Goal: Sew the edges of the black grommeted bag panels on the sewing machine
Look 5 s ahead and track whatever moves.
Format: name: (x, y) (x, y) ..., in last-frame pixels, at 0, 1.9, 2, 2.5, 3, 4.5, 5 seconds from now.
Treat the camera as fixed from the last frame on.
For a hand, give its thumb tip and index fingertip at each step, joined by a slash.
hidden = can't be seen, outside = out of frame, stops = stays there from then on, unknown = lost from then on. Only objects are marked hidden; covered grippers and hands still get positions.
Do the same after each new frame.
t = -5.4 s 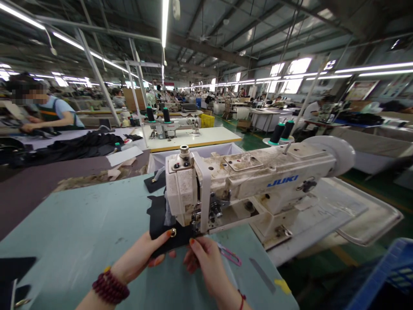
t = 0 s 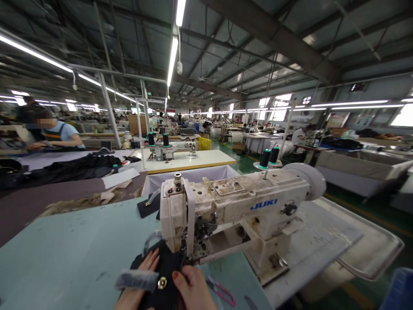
black bag panel with gold grommets and wrapped handle: (154, 277) (148, 281) (148, 281) (148, 281) (146, 283) (148, 294) (145, 291)
left hand: (153, 308)/(158, 263) (161, 281)/(173, 250) (163, 279)/(175, 251) (160, 278)/(170, 257) (159, 282)/(170, 253) (162, 293)/(167, 257) (162, 290)/(167, 258)
right hand: (173, 270)/(177, 288) (317, 167)/(318, 172) (310, 167)/(314, 169) (302, 167)/(308, 166) (330, 174)/(320, 177) unknown

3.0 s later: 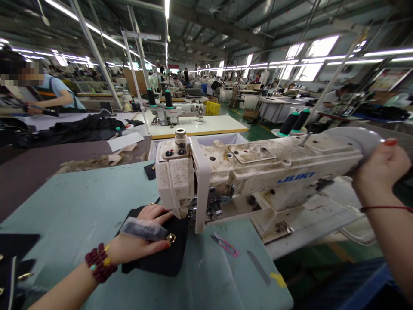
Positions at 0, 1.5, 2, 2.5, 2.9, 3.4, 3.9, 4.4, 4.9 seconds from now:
black bag panel with gold grommets and wrapped handle: (154, 240) (156, 248) (153, 246) (157, 246) (150, 251) (145, 264) (146, 261) (144, 254) (140, 255)
left hand: (166, 240)/(176, 215) (169, 250)/(173, 218) (169, 248)/(173, 220) (170, 251)/(174, 215) (172, 249)/(176, 218) (177, 251)/(178, 229) (179, 244)/(179, 226) (173, 246)/(174, 226) (172, 242)/(175, 227)

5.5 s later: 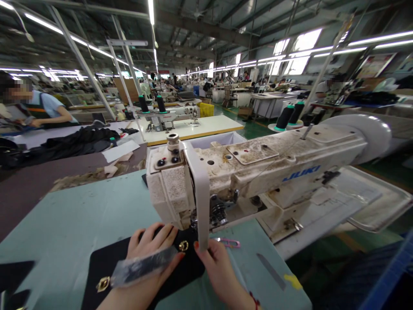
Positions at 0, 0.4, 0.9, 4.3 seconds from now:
black bag panel with gold grommets and wrapped handle: (145, 268) (146, 263) (144, 266) (163, 256)
left hand: (177, 251)/(180, 235) (177, 247)/(180, 233) (177, 247)/(180, 229) (187, 285)/(196, 273)

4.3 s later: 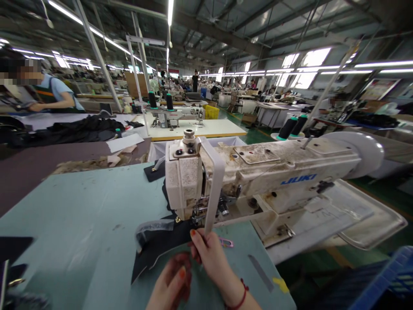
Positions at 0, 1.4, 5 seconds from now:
black bag panel with gold grommets and wrapped handle: (161, 243) (155, 239) (160, 266)
left hand: (183, 270)/(191, 262) (184, 229)/(186, 244) (195, 231)/(198, 250)
right hand: (192, 230)/(193, 250) (193, 228)/(191, 243) (275, 230)/(259, 225)

